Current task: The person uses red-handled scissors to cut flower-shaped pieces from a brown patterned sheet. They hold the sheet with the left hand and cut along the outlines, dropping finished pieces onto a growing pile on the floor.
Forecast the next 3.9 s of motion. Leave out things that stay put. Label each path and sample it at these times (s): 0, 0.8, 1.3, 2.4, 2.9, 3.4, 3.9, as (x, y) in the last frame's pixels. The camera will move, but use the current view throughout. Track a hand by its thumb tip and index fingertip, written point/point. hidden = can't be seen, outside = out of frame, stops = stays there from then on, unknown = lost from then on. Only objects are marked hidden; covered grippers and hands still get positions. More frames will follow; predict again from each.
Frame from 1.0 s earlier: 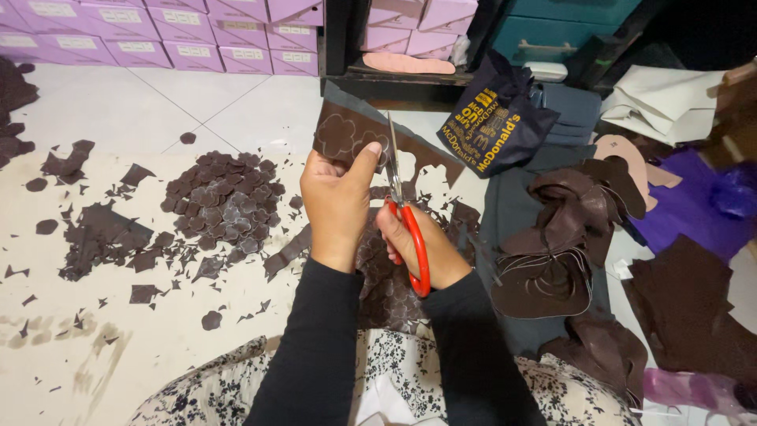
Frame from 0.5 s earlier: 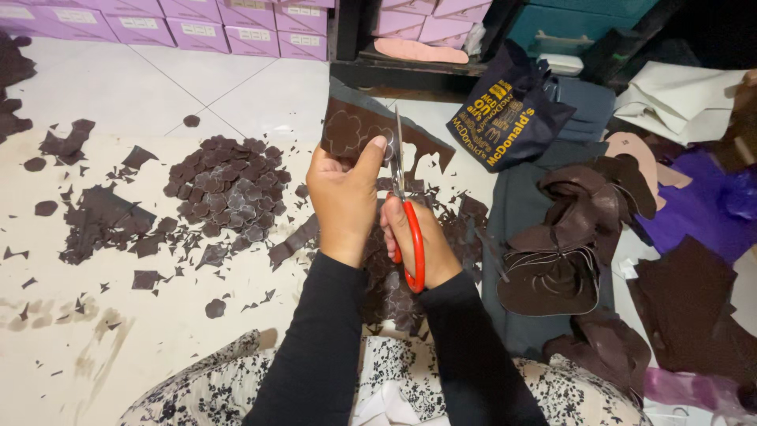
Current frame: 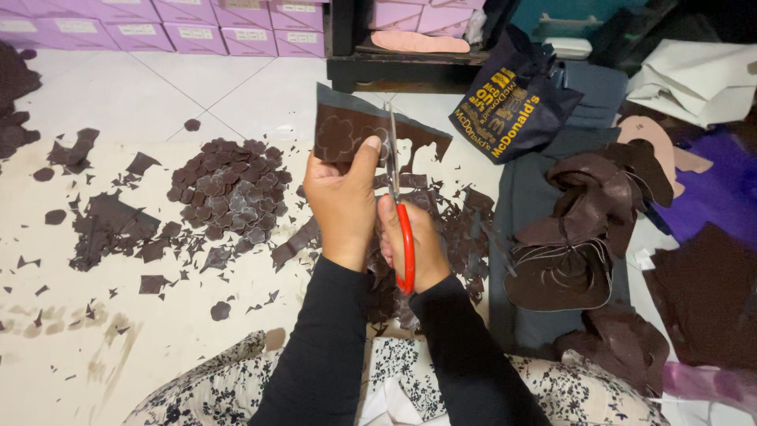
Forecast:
brown sheet with flower outlines: (354, 130) (353, 121) (354, 124) (371, 110) (382, 112) stops
left hand: (370, 141)/(357, 131) (372, 137)/(361, 121) (376, 144)/(370, 123) (364, 130)/(365, 122) (375, 139)/(370, 123) (375, 136)/(366, 129) (382, 139)/(374, 146)
right hand: (387, 200)/(385, 232) (389, 198)/(393, 228) (396, 203)/(399, 226) (391, 207)/(401, 233) (392, 209)/(398, 232) (396, 205)/(400, 232) (396, 200)/(394, 229)

